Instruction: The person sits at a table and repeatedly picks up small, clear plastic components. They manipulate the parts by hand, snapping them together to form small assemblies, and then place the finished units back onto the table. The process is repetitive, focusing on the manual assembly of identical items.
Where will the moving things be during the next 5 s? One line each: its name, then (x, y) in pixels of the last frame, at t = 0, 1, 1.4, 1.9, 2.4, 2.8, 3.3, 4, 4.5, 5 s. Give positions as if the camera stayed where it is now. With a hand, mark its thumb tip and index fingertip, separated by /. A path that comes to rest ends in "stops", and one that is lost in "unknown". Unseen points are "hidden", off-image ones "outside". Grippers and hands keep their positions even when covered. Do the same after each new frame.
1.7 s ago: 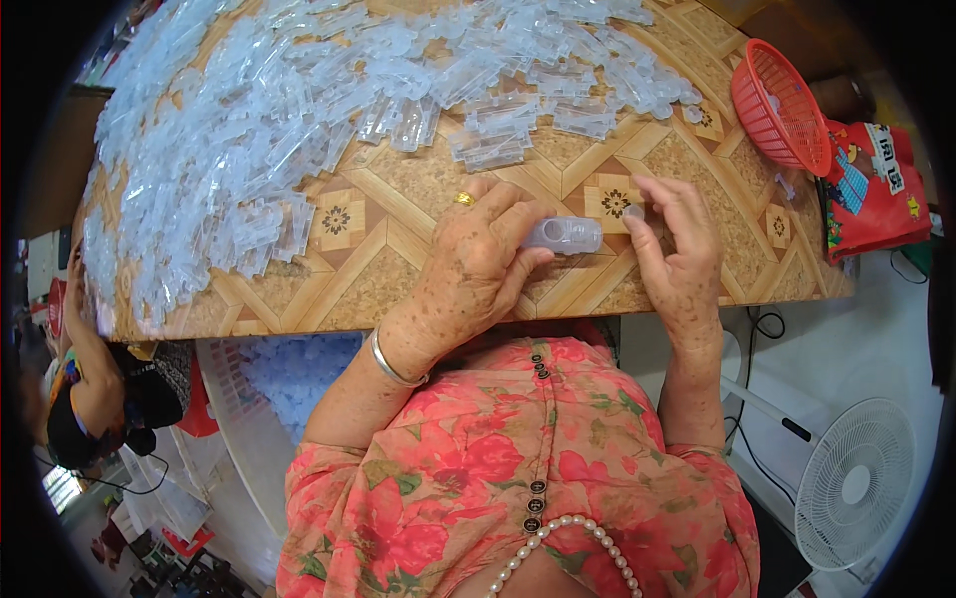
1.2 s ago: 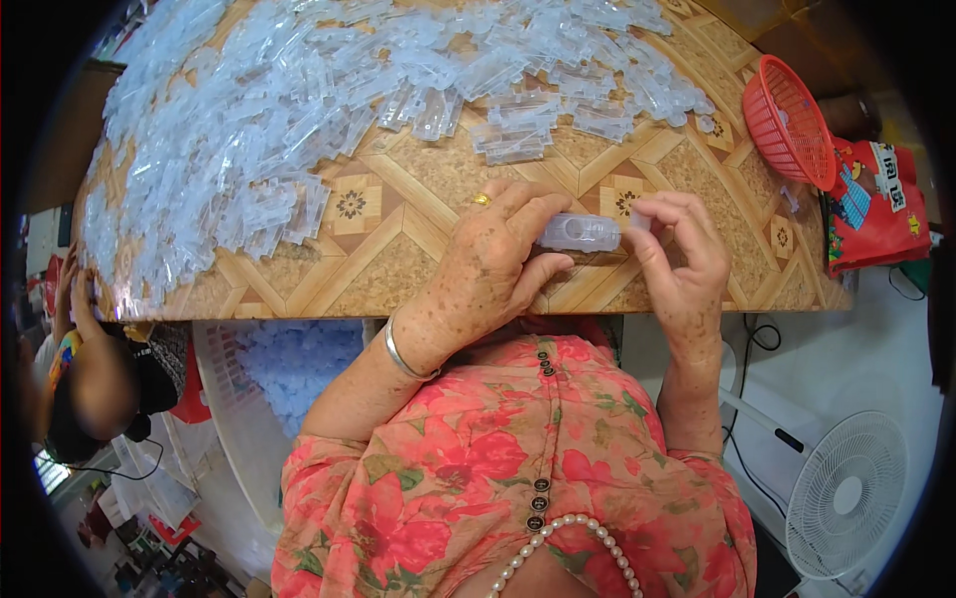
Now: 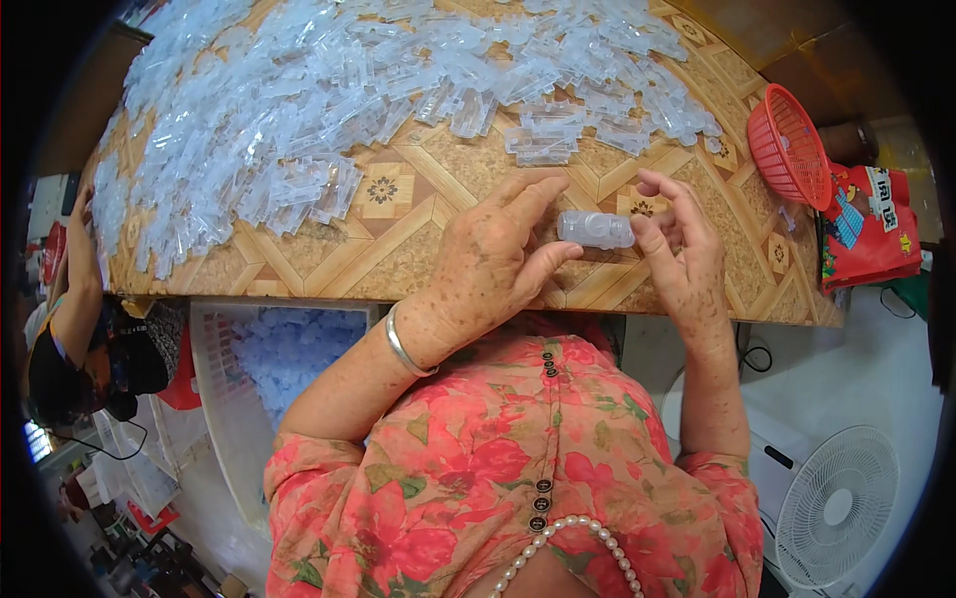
clear plastic casing assembly: (596, 229) (600, 246) (611, 237) (612, 225) (572, 262) hidden hidden hidden hidden hidden
clear plastic casing half: hidden hidden hidden hidden hidden hidden (372, 183) (532, 213) (546, 229) (546, 226)
left hand: (568, 247)/(567, 183) (598, 235)/(611, 222) (601, 226)/(607, 214) (591, 258)/(593, 197) (535, 282)/(546, 241) (325, 295)/(297, 260) (406, 246)/(389, 200) (515, 233)/(520, 185) (440, 199)/(416, 155) (437, 179)/(404, 146)
right hand: (626, 223)/(638, 183) (604, 227)/(609, 224) (606, 217)/(606, 217) (634, 248)/(627, 204) (612, 272)/(620, 216) (611, 240)/(609, 203) (610, 253)/(607, 223) (577, 263)/(581, 219) (551, 258)/(565, 227) (554, 253)/(569, 224)

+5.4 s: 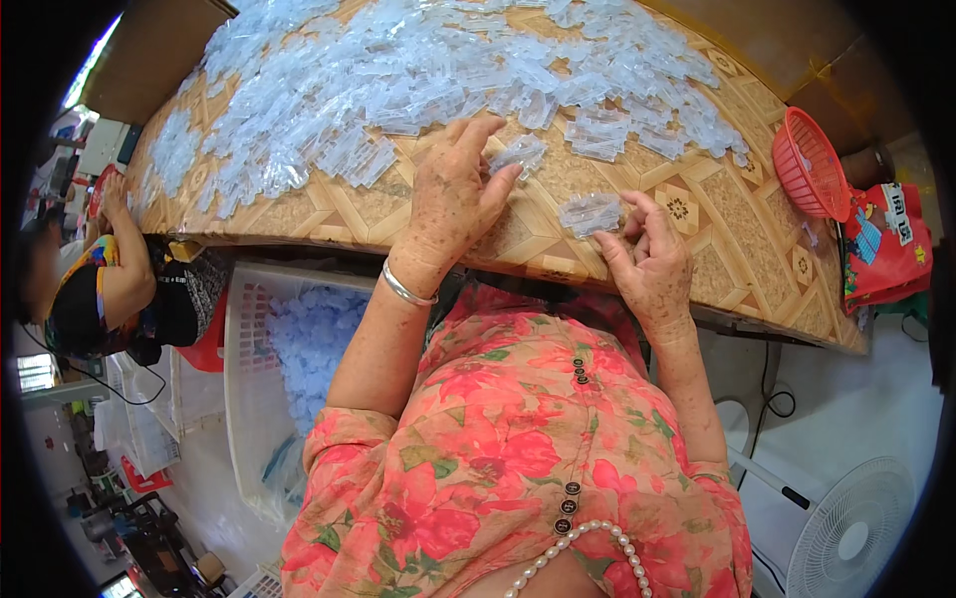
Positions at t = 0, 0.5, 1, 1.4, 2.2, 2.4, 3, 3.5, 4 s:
clear plastic casing half: (592, 214) (586, 206) (597, 225) (597, 226) (595, 215) (596, 214) (658, 192) (623, 193) (635, 203)
clear plastic casing half: (517, 157) (541, 172) (570, 184) (510, 155) (524, 171) (532, 177) (578, 185) (617, 189) (633, 199)
left hand: (518, 172)/(504, 133) (540, 193)/(522, 158) (551, 194)/(547, 167) (498, 164)/(507, 117) (520, 191)/(515, 148) (530, 194)/(526, 147) (587, 208)/(576, 175) (606, 189)/(613, 158) (621, 201)/(630, 164)
right hand: (597, 237)/(622, 201) (599, 230)/(622, 213) (602, 228)/(616, 205) (593, 236)/(621, 196) (583, 243)/(627, 183) (584, 243)/(630, 184) (626, 213)/(678, 175) (610, 244)/(642, 201) (603, 240)/(655, 175)

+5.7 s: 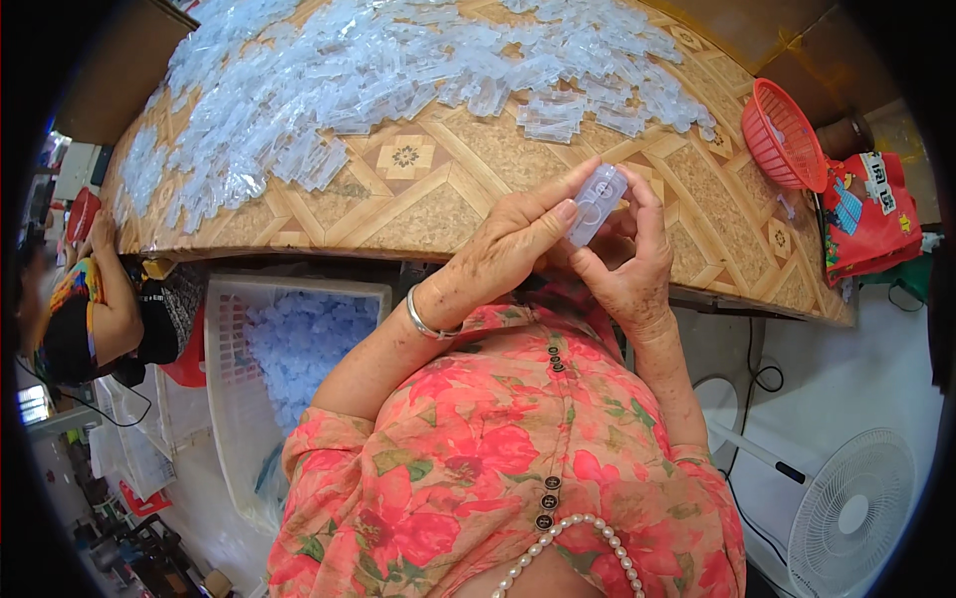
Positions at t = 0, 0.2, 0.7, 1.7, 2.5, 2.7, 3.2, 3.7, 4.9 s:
clear plastic casing half: (596, 205) (594, 206) (592, 204) (569, 213) (574, 208) stops
clear plastic casing half: (593, 202) (591, 203) (591, 201) (569, 210) (575, 205) (572, 205) stops
small round plastic cap: hidden hidden hidden hidden (680, 128) (679, 137) (660, 200) hidden hidden
left hand: (573, 205)/(593, 166) (571, 199)/(593, 165) (569, 192)/(597, 173) (554, 226)/(563, 193) (564, 225)/(564, 185) (560, 226)/(561, 185) (561, 225)/(561, 186) (566, 225)/(566, 187) (573, 204)/(566, 199)
right hand: (562, 245)/(620, 167) (561, 243)/(618, 166) (560, 245)/(614, 166) (582, 233)/(592, 196) (681, 136)/(681, 125) (678, 144)/(678, 137) (658, 206)/(660, 193) (580, 212)/(583, 189) (577, 212)/(576, 190)

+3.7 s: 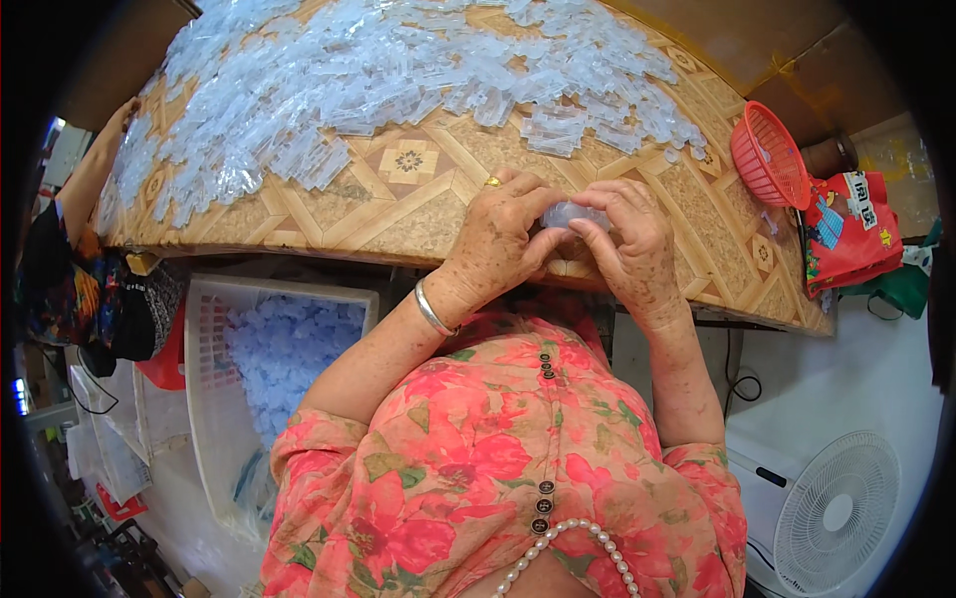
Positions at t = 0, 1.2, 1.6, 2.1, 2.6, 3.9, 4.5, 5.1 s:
clear plastic casing half: (574, 218) (567, 216) (566, 220) (562, 227) (573, 225) (402, 275) hidden hidden
clear plastic casing half: (574, 215) (567, 213) (566, 217) (562, 224) (573, 222) (403, 272) hidden hidden
clear plastic casing half: hidden hidden hidden hidden hidden hidden (331, 156) (403, 117)
left hand: (563, 235)/(566, 199) (571, 215)/(563, 210) (573, 220)/(564, 223) (567, 230)/(562, 231) (559, 223)/(558, 211) (393, 276)/(388, 262) (350, 167)/(334, 131) (389, 137)/(385, 119)
right hand: (579, 223)/(583, 202) (576, 223)/(576, 202) (576, 230)/(569, 217) (568, 238)/(568, 225) (580, 213)/(572, 212) (610, 195)/(614, 185) (607, 206)/(609, 190) (596, 219)/(598, 211)

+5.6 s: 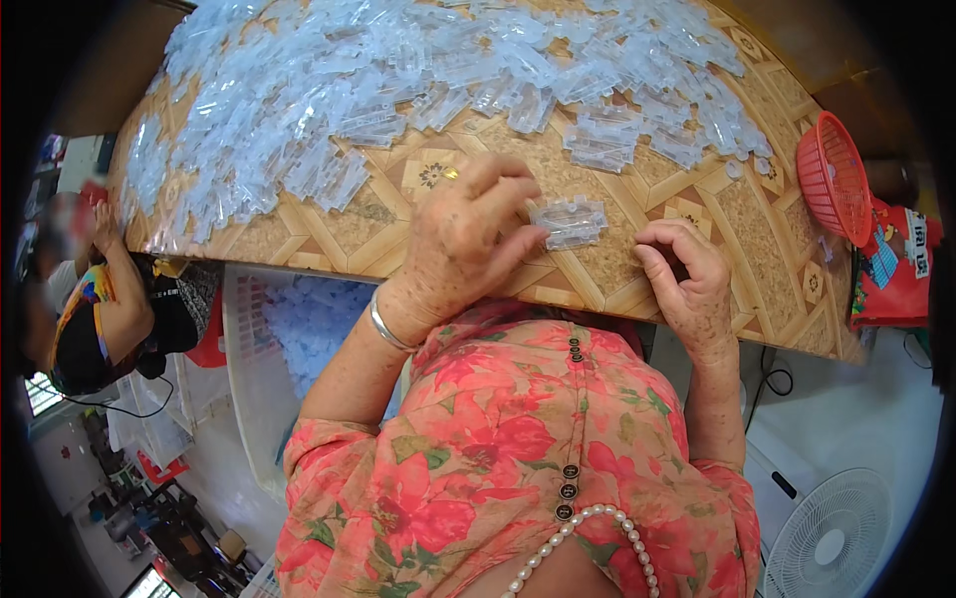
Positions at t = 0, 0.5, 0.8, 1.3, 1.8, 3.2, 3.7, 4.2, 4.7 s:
clear plastic casing half: (568, 223) (569, 222) (570, 214) (579, 206) (601, 213) (644, 217) (643, 211) (638, 225) (622, 224)
clear plastic casing half: (600, 154) (607, 149) (643, 197) (644, 208) (616, 206) (651, 218) (651, 212) (643, 228) (627, 225)
left hand: (537, 236)/(535, 198) (559, 255)/(557, 198) (560, 243)/(554, 193) (574, 239)/(560, 182) (607, 239)/(596, 190) (630, 235)/(646, 173) (626, 234)/(642, 169) (613, 249)/(639, 196) (597, 237)/(611, 202)
right hand: (641, 247)/(645, 239) (632, 201)/(636, 172) (647, 231)/(664, 207) (644, 244)/(677, 201) (611, 254)/(632, 214) (615, 260)/(665, 170) (610, 248)/(668, 170) (636, 251)/(661, 197) (620, 246)/(636, 209)

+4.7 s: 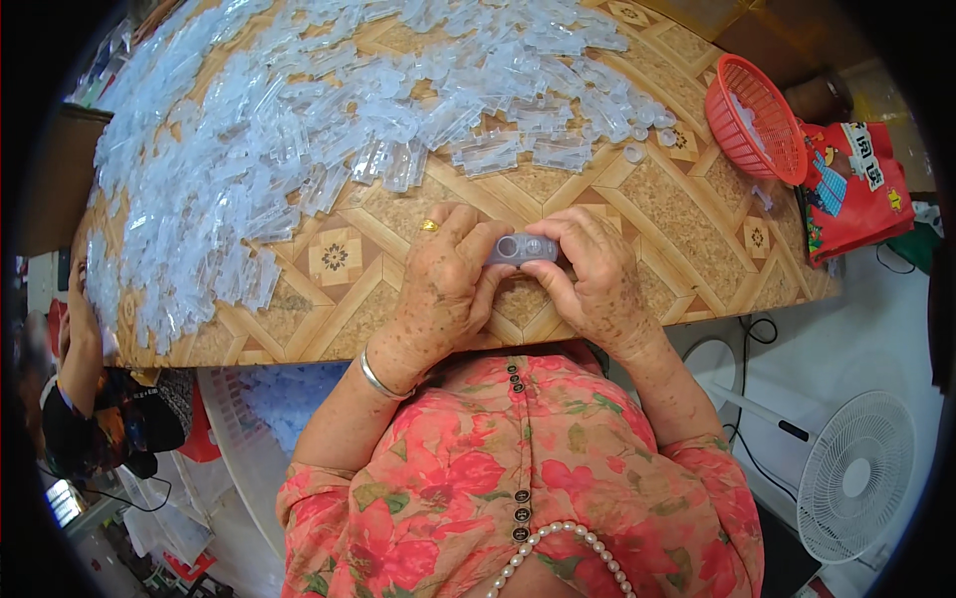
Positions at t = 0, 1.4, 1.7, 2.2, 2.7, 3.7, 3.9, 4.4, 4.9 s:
clear plastic casing half: (523, 250) (518, 243) (521, 243) (522, 247) (525, 246) (512, 252) (516, 252) (505, 257) (507, 264)
clear plastic casing half: (523, 253) (519, 246) (521, 246) (523, 250) (526, 249) (512, 255) (517, 255) (505, 260) (507, 267)
small round plastic cap: (633, 152) (602, 206) (565, 227) (506, 246) hidden hidden hidden hidden hidden
left hand: (502, 270)/(504, 233) (506, 270)/(503, 225) (508, 267)/(506, 224) (510, 267)/(510, 227) (510, 267)/(510, 226) (490, 263)/(473, 205) (496, 267)/(479, 214) (502, 251)/(509, 240) (504, 256)/(512, 248)
right hand: (528, 271)/(533, 231) (610, 211)/(613, 187) (574, 241)/(574, 214) (525, 257)/(522, 230) (542, 265)/(547, 207) (537, 254)/(549, 211) (530, 238)/(553, 215) (508, 249)/(525, 247) (503, 253)/(525, 250)

